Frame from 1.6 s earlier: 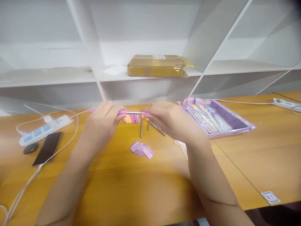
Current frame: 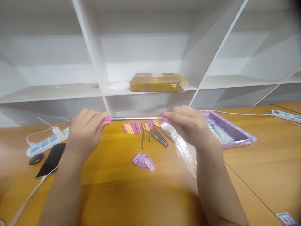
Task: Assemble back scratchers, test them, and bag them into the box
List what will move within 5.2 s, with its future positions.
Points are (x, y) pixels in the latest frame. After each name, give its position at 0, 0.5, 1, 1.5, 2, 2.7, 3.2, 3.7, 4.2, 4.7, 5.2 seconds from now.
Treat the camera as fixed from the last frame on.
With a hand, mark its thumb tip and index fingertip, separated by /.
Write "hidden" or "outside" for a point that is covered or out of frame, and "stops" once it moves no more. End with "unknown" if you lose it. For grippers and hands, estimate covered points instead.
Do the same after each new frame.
pink telescopic back scratcher: (129, 119) (132, 116) (133, 117) (141, 111) (143, 107) (145, 108) (143, 108) (142, 108) (138, 109) (133, 124) (133, 124)
left hand: (109, 121)/(109, 120) (113, 120)/(113, 118) (112, 120)/(112, 118) (96, 115)/(97, 114) (79, 114)/(79, 114) (82, 114)/(82, 114) (80, 113)/(81, 113) (78, 112)/(78, 112) (95, 114)/(96, 113) (132, 126)/(132, 128) (130, 125)/(129, 126)
right hand: (168, 118)/(160, 119) (166, 115)/(160, 116) (168, 116)/(162, 116) (190, 106)/(187, 107) (211, 102)/(204, 101) (216, 109)/(212, 101) (206, 105)/(199, 104) (204, 105)/(198, 105) (187, 106)/(182, 108) (149, 125)/(143, 125) (144, 125)/(145, 127)

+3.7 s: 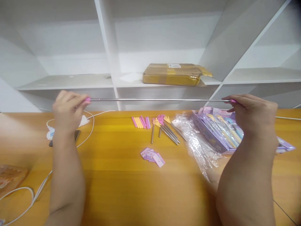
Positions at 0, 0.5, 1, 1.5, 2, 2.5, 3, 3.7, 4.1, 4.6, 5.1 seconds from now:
pink telescopic back scratcher: (155, 100) (152, 100) (144, 116) (144, 116) (146, 117) (145, 115) (147, 107) (159, 100) (160, 99) (157, 93) (157, 95)
left hand: (90, 100)/(90, 99) (106, 103)/(107, 102) (143, 118)/(143, 120) (142, 117)/(140, 117) (143, 118)/(142, 117) (141, 116)/(140, 115) (124, 108)/(124, 107) (93, 102)/(92, 103) (93, 101)/(89, 102) (77, 98)/(74, 100) (84, 97)/(83, 100)
right hand: (230, 100)/(221, 100) (209, 100)/(201, 102) (162, 118)/(154, 118) (157, 118)/(156, 121) (161, 120)/(159, 126) (159, 118)/(157, 117) (183, 108)/(176, 109) (245, 95)/(237, 96) (237, 96)/(239, 92) (256, 87)/(251, 84) (252, 91)/(246, 91)

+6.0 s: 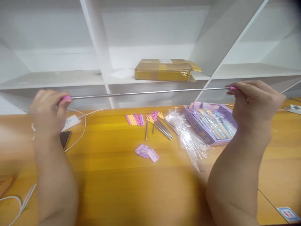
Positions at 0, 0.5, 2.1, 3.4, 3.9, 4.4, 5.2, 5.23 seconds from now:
pink telescopic back scratcher: (148, 92) (147, 98) (130, 110) (171, 98) (171, 101) (173, 105) (133, 122) (133, 122)
left hand: (71, 98)/(71, 101) (109, 103)/(107, 104) (120, 109)/(121, 110) (103, 104)/(98, 107) (105, 106)/(101, 110) (111, 111)/(107, 114) (133, 126)/(129, 132) (133, 126)/(128, 133)
right hand: (233, 87)/(226, 87) (200, 95)/(193, 96) (155, 112)/(150, 112) unknown

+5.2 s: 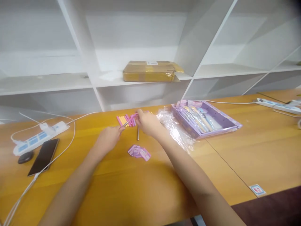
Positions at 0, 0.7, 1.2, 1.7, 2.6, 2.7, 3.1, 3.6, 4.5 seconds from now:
pink telescopic back scratcher: (125, 125) (132, 148) (132, 147) (135, 156) (139, 152) (149, 147) (144, 149) (140, 159) (141, 161)
clear plastic sleeve bag: hidden (180, 142) (179, 134) (146, 158) (139, 159) (136, 153) (122, 144) (118, 142) (114, 143)
left hand: (124, 129)/(120, 136) (130, 151)/(130, 163) (130, 150)/(134, 157) unknown
right hand: (140, 118)/(139, 116) (170, 134)/(178, 128) (186, 127)/(186, 124) (140, 144)/(142, 149) (140, 150)/(138, 155) (149, 144)/(146, 149) (142, 150)/(139, 152) (140, 160)/(135, 161) (141, 161)/(138, 166)

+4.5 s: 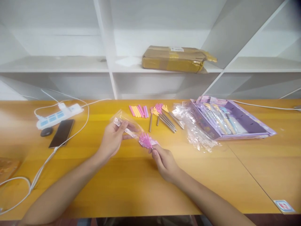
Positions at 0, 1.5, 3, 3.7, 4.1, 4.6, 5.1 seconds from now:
pink telescopic back scratcher: (154, 151) hidden (135, 131) (133, 131) (134, 131) (139, 136) (140, 137)
clear plastic sleeve bag: (129, 129) (142, 135) (130, 125) (131, 129) (133, 130) (139, 136) (140, 137)
left hand: (128, 121)/(130, 125) (148, 144)/(147, 143) (144, 138)/(143, 140) (149, 147)/(150, 148) (146, 145)/(146, 149) (145, 147)/(146, 150) (142, 141)/(147, 143)

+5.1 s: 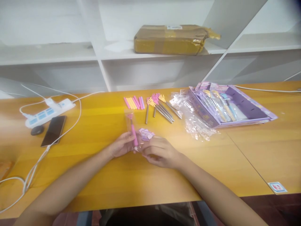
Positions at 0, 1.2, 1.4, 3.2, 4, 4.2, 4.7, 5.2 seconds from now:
pink telescopic back scratcher: (133, 131) (133, 130) (132, 129) (125, 150) (133, 170) (133, 173) (135, 179) (131, 189)
clear plastic sleeve bag: (133, 131) (132, 127) (131, 127) (124, 147) (134, 168) (133, 170) (136, 178) (131, 185)
small pink label card: hidden hidden hidden (153, 138) (153, 138) (153, 136) (143, 138) (132, 147)
left hand: (135, 135)/(142, 136) (144, 152)/(143, 148) (145, 152)/(143, 148) (116, 123)/(116, 123) (126, 133)/(127, 128) (128, 135)/(128, 130) (132, 140)/(132, 135) (129, 139)/(128, 139)
right hand: (145, 155)/(144, 158) (143, 147)/(142, 144) (143, 146)/(145, 144) unknown

